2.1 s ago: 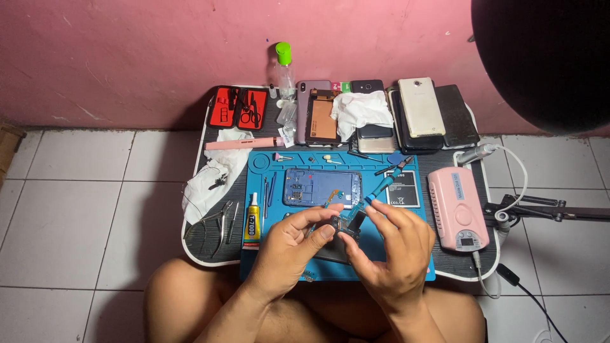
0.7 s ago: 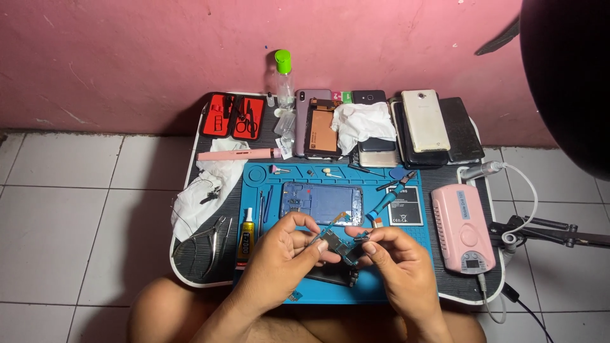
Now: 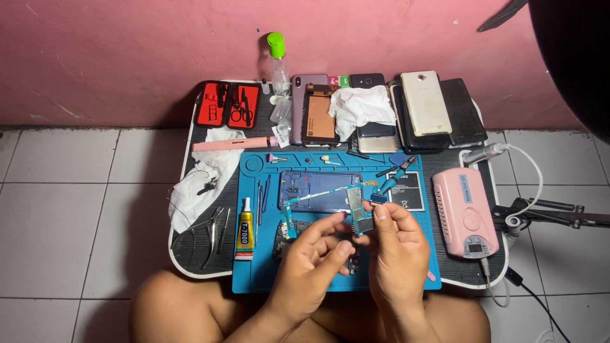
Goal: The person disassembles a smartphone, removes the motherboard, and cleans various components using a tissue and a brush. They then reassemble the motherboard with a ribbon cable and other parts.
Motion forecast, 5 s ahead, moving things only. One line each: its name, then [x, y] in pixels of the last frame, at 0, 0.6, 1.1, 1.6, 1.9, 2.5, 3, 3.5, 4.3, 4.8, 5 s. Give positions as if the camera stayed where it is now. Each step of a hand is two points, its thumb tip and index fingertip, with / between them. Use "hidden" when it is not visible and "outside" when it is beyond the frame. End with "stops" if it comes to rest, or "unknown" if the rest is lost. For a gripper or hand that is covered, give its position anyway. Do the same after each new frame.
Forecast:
blue phone motherboard: [358, 212] [351, 201] [356, 200] [359, 203] [361, 206] [357, 208] [360, 211] [351, 203] [355, 216] [349, 208] [350, 210]
blue-backed camera module: [378, 199] [393, 206] [376, 205] [372, 204] [370, 206] [366, 209] [369, 214] [363, 206] [361, 225] [362, 213] [364, 215]
left hand: [347, 247]/[345, 216] [343, 211]/[343, 209] [351, 214]/[341, 207] [364, 219]/[363, 216] [366, 216]/[367, 222] [363, 218]/[368, 225] [363, 221]/[347, 243] [356, 213]/[345, 228] [321, 203]/[342, 207] [356, 222]/[352, 222] [357, 221]/[352, 227]
right hand: [380, 208]/[378, 208] [394, 219]/[394, 213] [381, 218]/[376, 219] [378, 216]/[376, 217] [377, 218]/[375, 217] [376, 224]/[376, 213] [377, 225]/[379, 216] [368, 216]/[373, 208] [375, 234]/[375, 242] [368, 227]/[373, 218] [369, 226]/[377, 222]

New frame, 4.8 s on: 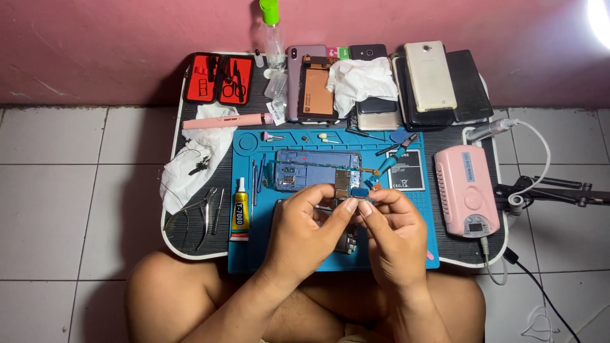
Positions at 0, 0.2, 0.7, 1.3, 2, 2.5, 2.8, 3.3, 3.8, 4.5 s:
blue phone motherboard: [345, 186] [346, 188] [358, 228] [353, 228] [297, 229] [305, 227] [313, 218] stops
blue-backed camera module: [359, 192] [361, 195] [365, 219] [367, 223] hidden hidden hidden hidden hidden hidden
tiny dark phone component: [305, 138] [305, 138] [305, 138] [305, 138] [305, 138] [305, 138] [305, 138] [324, 158] [346, 181] [350, 185]
left hand: [353, 202]/[348, 202] [354, 200]/[349, 208] [338, 208]/[354, 208] [292, 204]/[299, 179] [264, 226]/[260, 197] [275, 218]/[254, 187] [286, 164]/[271, 163] [300, 141]/[301, 138] [338, 173]/[339, 173] [341, 188]/[347, 181]
right hand: [365, 207]/[370, 197] [366, 206]/[374, 202] [376, 206]/[356, 198] [381, 210]/[369, 193] [316, 251]/[337, 202] [334, 234]/[350, 204] [368, 217]/[378, 196] [353, 225]/[362, 205] [356, 185]/[347, 189] [358, 190]/[356, 209]

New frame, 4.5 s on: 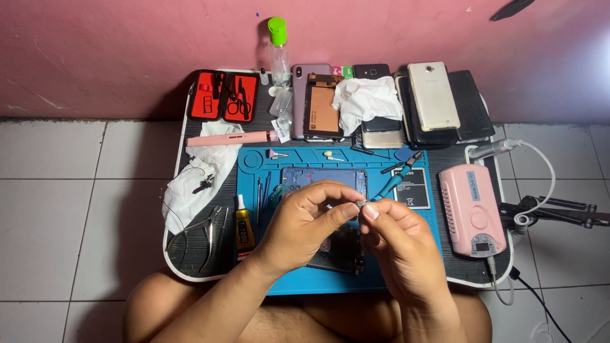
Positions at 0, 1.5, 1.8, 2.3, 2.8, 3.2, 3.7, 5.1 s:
tiny dark phone component: [362, 204] [361, 209] [365, 211] [360, 209] [346, 195] [331, 189] [336, 196] [351, 212]
crumpled white tissue: [367, 101] [368, 208] [373, 209] [372, 203] [367, 211] [385, 85] stops
orange toothbrush: [386, 217] [386, 217] [386, 217] [386, 217] [386, 217] [386, 217] [386, 217] [376, 242]
left hand: [354, 208]/[360, 200] [360, 219]/[357, 212] [362, 218]/[360, 213] [360, 215]/[359, 212] [344, 200]/[345, 192] [328, 195]/[330, 184] [331, 201]/[333, 191] [347, 220]/[344, 210]
right hand: [369, 209]/[368, 228] [384, 222]/[373, 211] [389, 220]/[381, 213] [378, 222]/[370, 211] [385, 186]/[373, 179] [435, 72]/[436, 65] [413, 197]/[414, 190] [383, 272]/[372, 266]

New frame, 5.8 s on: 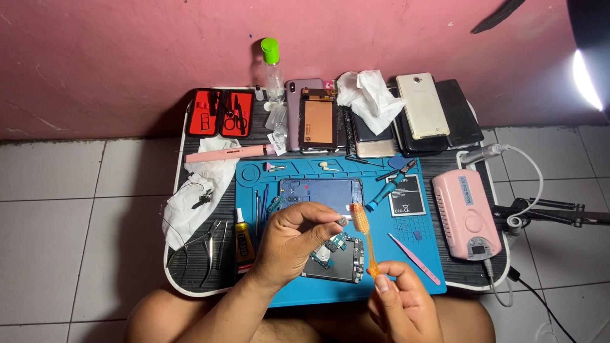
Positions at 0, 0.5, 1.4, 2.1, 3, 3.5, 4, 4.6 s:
blue phone motherboard: [328, 250] [328, 250] [328, 250] [328, 250] [328, 250] [331, 252] [328, 248] [349, 227]
tiny dark phone component: [342, 221] [322, 217] [361, 285] [364, 273] hidden hidden hidden [394, 258]
orange toothbrush: [370, 250] [410, 264] [415, 305] stops
left hand: [339, 229]/[336, 221] [317, 228]/[313, 217] [352, 290]/[351, 277] [351, 275]/[347, 257] [309, 257]/[343, 224] [311, 255]/[338, 227] [306, 256]/[334, 226] [340, 238]/[343, 196]
right hand: [379, 281]/[370, 276] [420, 280]/[419, 272] [371, 302]/[377, 291] [371, 280]/[373, 276] [412, 266]/[414, 269] [403, 266]/[405, 268] [391, 265]/[392, 264] [397, 268]/[396, 265]

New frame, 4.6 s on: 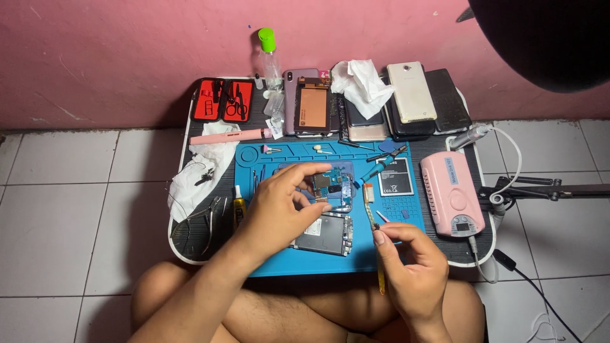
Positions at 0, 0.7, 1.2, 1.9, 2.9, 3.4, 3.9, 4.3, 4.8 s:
blue phone motherboard: [332, 190] [348, 228] [344, 236] [344, 250] [353, 248] [346, 240] [348, 237] [341, 232] [342, 229]
tiny dark phone component: [377, 227] [378, 205] [368, 214] [361, 223] [362, 227] [376, 226] [360, 224] [355, 219] [356, 217]
left hand: [327, 207]/[330, 168] [353, 227]/[355, 199] [338, 223]/[356, 206] [353, 225]/[356, 224] [355, 226]/[354, 222] [348, 238]/[347, 197] [347, 231]/[350, 202] [345, 226]/[349, 209] [348, 225]/[352, 209]
right hand: [380, 235]/[380, 233] [378, 213]/[381, 208] [371, 223]/[369, 221] [365, 231]/[364, 232] [371, 231]/[366, 229] [384, 227]/[376, 227] [373, 225]/[371, 227] [365, 221]/[364, 223] [365, 220]/[362, 223]

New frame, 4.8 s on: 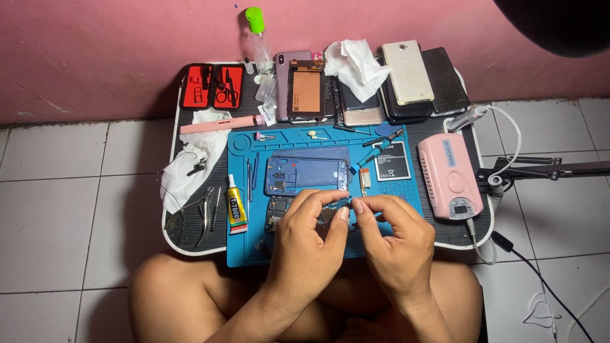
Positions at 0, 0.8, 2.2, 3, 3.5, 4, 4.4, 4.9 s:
blue phone motherboard: [334, 213] [333, 217] [339, 223] [341, 224] [347, 216] stops
tiny dark phone component: [350, 202] [350, 203] [349, 204] [349, 202] [336, 193] [338, 197] stops
left hand: [342, 210]/[346, 194] [344, 209]/[345, 200] [345, 209]/[348, 205] [345, 206]/[346, 207] [340, 206]/[345, 201] [346, 210]/[349, 211] stops
right hand: [359, 205]/[356, 208] [358, 209]/[357, 211] [357, 214]/[353, 214] [359, 214]/[357, 208] [357, 220]/[356, 211] [362, 225]/[362, 212] [364, 219]/[364, 206] [364, 221]/[364, 207]

